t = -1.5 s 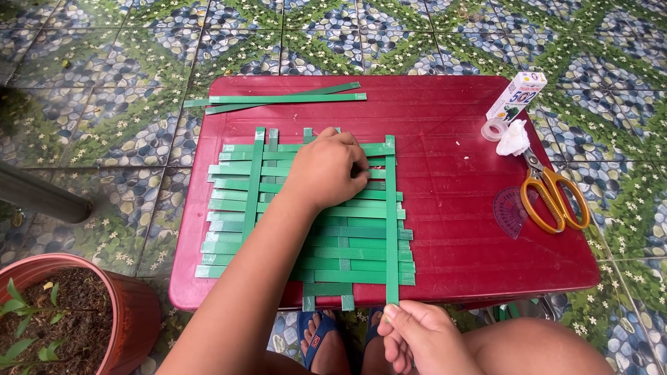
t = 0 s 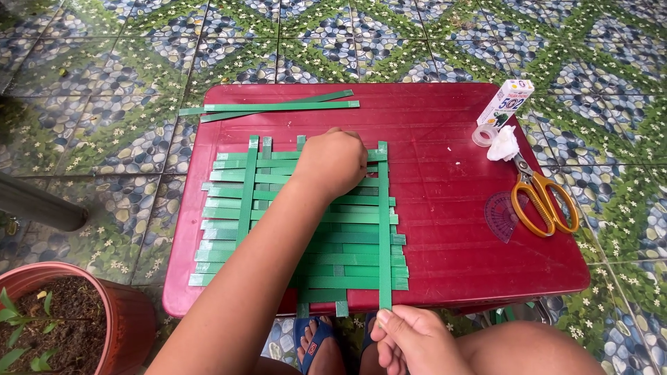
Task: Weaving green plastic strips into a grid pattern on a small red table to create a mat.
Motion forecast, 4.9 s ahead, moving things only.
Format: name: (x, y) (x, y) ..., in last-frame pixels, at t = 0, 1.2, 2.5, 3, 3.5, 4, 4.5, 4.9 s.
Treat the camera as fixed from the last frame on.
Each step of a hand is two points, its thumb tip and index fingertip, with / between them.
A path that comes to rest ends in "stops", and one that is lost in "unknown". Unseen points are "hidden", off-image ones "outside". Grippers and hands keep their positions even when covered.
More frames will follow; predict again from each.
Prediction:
left hand: (356, 166)/(356, 169) (343, 172)/(351, 161) (351, 176)/(371, 180) (353, 184)/(360, 176) (352, 165)/(357, 160) (358, 178)/(354, 165) (355, 168)/(354, 164) (359, 174)/(359, 166)

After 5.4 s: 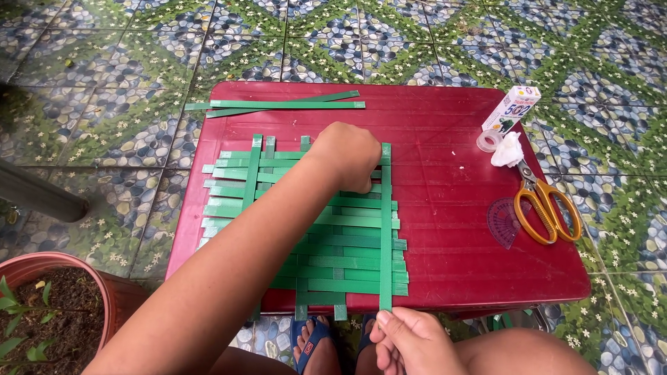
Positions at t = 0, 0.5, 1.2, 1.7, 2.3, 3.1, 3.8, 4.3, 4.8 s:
left hand: (364, 178)/(357, 168) (361, 174)/(355, 166) (370, 180)/(362, 170) (363, 169)/(379, 162) (342, 167)/(355, 164) (357, 166)/(367, 168) (363, 167)/(371, 170) (368, 167)/(373, 170) (379, 171)/(382, 169)

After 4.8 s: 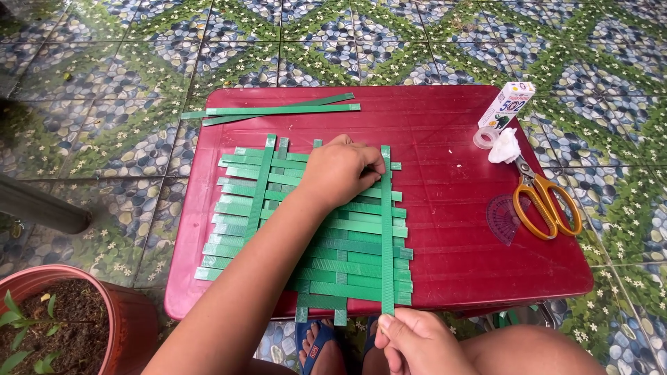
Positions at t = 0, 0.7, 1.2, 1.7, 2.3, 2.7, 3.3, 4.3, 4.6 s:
left hand: (373, 174)/(377, 172) (363, 160)/(363, 158) (365, 169)/(363, 163) (366, 164)/(364, 162) (359, 173)/(362, 165) (364, 166)/(372, 165) (363, 171)/(364, 161) (361, 175)/(360, 163) (359, 174)/(358, 165)

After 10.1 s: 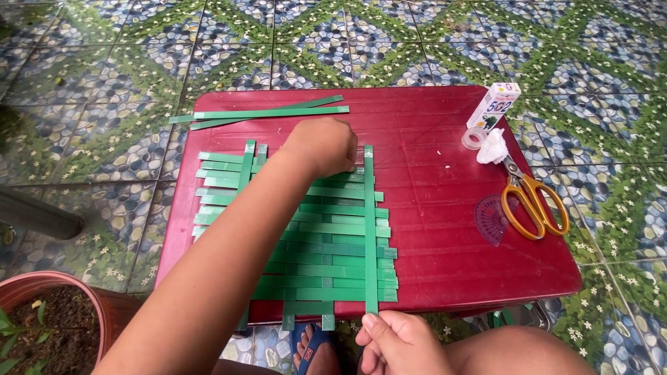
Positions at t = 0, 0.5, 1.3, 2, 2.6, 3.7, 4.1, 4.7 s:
woven mat of green plastic strips: (293, 230) (298, 229) (296, 232) (300, 228) (303, 226) stops
left hand: (352, 165)/(349, 164) (371, 165)/(355, 159) (222, 203)/(201, 188) (240, 220)/(222, 193) (242, 225)/(237, 202) stops
right hand: (365, 317)/(360, 344) (366, 317)/(360, 344) (379, 312)/(374, 339) (391, 225)/(391, 219) (375, 231)/(377, 223) (386, 274)/(383, 223) (368, 273)/(371, 225) (369, 259)/(370, 216)

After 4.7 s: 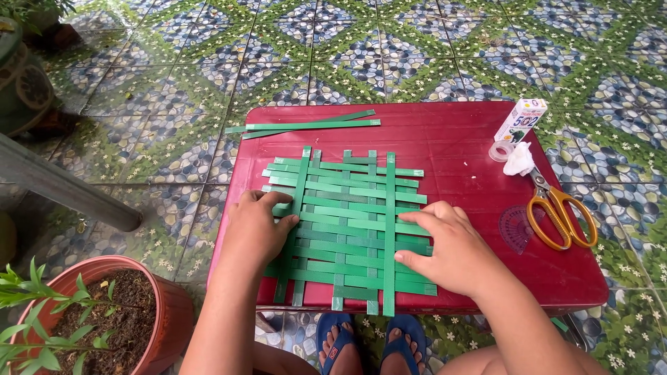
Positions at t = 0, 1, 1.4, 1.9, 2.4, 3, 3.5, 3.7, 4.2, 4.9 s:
woven mat of green plastic strips: (345, 225) (344, 226) (339, 221) (337, 211) (345, 206) (339, 177) (386, 166) (391, 161) (384, 159) (389, 156)
left hand: (290, 217)/(285, 200) (281, 230)/(264, 220) (267, 213)/(261, 206) (244, 186)/(233, 178) (219, 221)/(250, 213) (298, 206)/(285, 179) (298, 167)/(277, 143) (303, 166)/(281, 146) (299, 167)/(293, 173) (375, 77)/outside
right hand: (401, 258)/(403, 219) (426, 220)/(427, 201) (427, 219)/(428, 200) (426, 217)/(427, 199) (416, 229)/(417, 207) (445, 198)/(449, 181) (501, 168)/(486, 157) (490, 181)/(481, 162) (475, 175)/(468, 176) (458, 177)/(455, 180)

